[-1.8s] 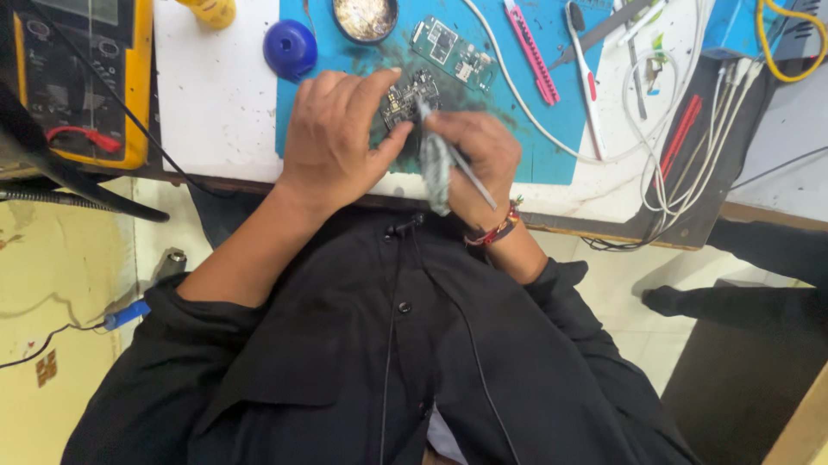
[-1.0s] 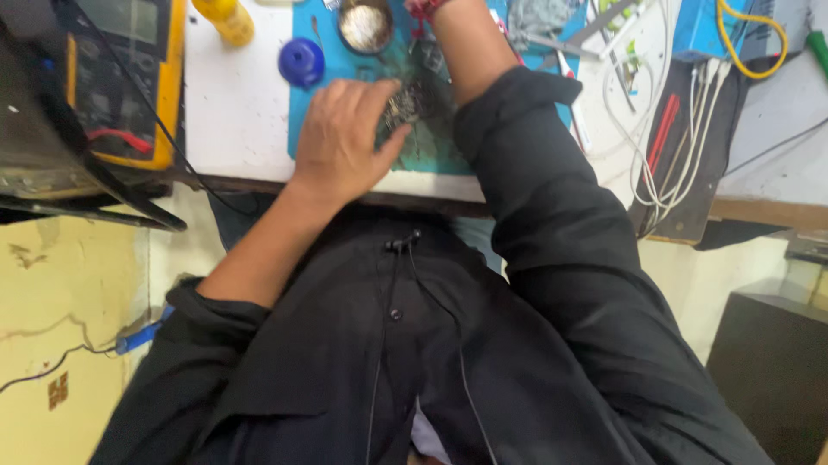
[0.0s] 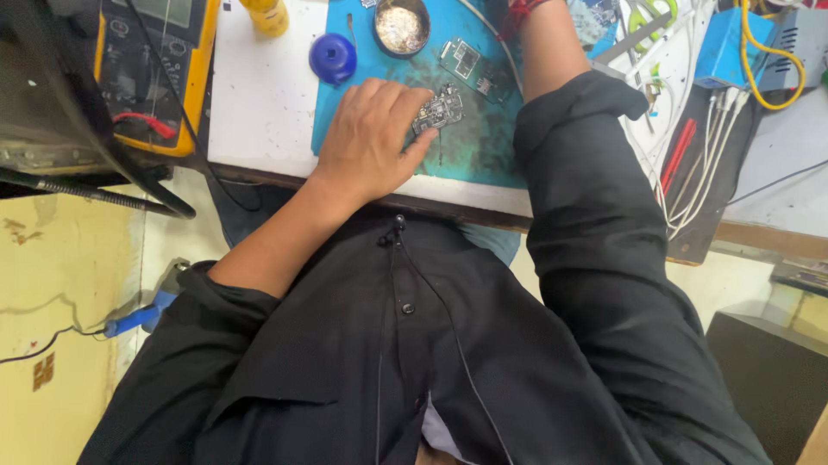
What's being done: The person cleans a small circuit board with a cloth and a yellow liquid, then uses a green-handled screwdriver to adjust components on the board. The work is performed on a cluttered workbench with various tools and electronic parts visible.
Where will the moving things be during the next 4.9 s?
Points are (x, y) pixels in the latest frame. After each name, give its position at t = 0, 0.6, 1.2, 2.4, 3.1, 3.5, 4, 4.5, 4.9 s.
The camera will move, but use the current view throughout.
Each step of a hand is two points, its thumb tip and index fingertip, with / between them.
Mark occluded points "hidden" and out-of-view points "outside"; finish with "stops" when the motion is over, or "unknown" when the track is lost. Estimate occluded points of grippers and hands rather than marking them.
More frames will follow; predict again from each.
small dark circuit board: (436, 111) (441, 109) (440, 108) (441, 113) (454, 113) (455, 108) (453, 108) (451, 101) (448, 97)
green-handled screwdriver: (824, 78) (824, 78) (824, 78) (824, 78) hidden hidden hidden (584, 172) (525, 156)
left hand: (432, 134)/(427, 94) (435, 132)/(431, 93) (434, 133)/(432, 94) (436, 138)/(433, 98) (437, 139)/(439, 102) (445, 133)/(442, 92) (441, 133)/(440, 88) (439, 127)/(441, 82) (440, 125)/(438, 78)
right hand: outside (511, 26)/(498, 23) (507, 32)/(496, 32) unknown

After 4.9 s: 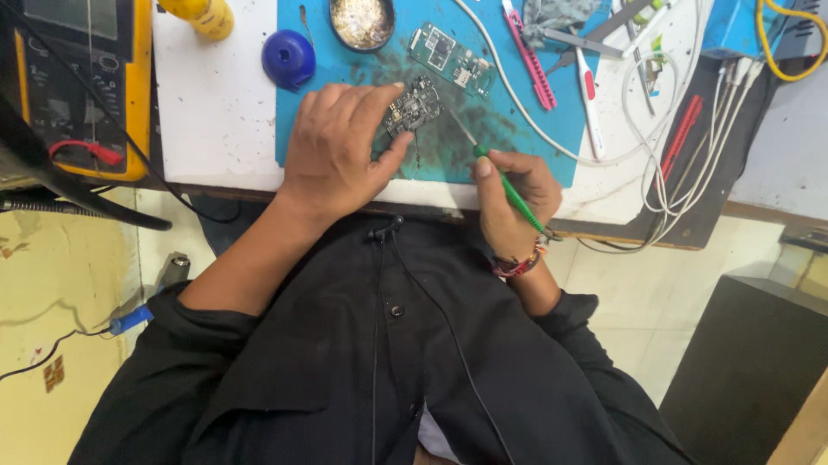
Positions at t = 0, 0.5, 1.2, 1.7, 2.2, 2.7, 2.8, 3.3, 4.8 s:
green-handled screwdriver: (498, 174) (470, 160) (466, 158) (465, 157) (466, 155) (467, 160) (466, 162) (469, 164) (471, 155)
right hand: (486, 162)/(493, 153) (455, 157)/(465, 154) (453, 156)/(464, 153) (452, 157)/(462, 154) (451, 156)/(462, 153) (450, 159)/(463, 157) (451, 159)/(463, 157) (453, 158)/(465, 159) (459, 151)/(470, 152)

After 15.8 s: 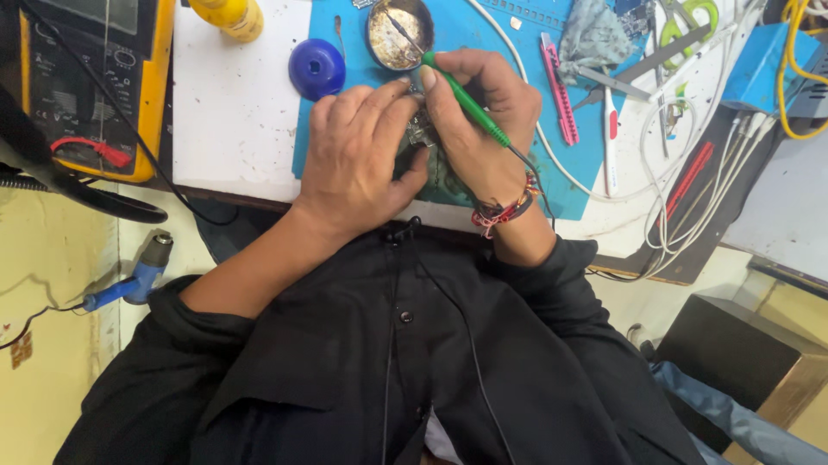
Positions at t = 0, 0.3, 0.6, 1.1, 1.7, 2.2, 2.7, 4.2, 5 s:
small dark circuit board: (418, 127) (415, 123) (415, 123) (424, 113) (424, 113) (427, 113) (428, 112) stops
green-handled screwdriver: (449, 80) (439, 75) (442, 71) (492, 192) (477, 185) (476, 186) (474, 184) (481, 193) (489, 194)
right hand: (429, 71)/(438, 58) (420, 68)/(430, 53) (425, 65)/(434, 53) (483, 186)/(495, 176) (463, 179)/(475, 175) (463, 177)/(476, 172) (459, 177)/(472, 172) (471, 184)/(480, 183) (477, 185)/(488, 182)

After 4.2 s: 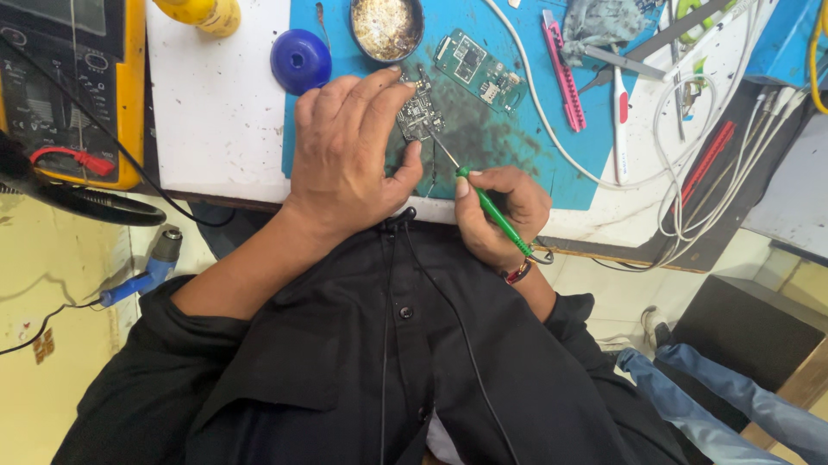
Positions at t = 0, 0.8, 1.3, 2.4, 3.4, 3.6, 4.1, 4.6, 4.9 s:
left hand: (415, 147)/(407, 85) (420, 147)/(409, 87) (423, 150)/(420, 96) stops

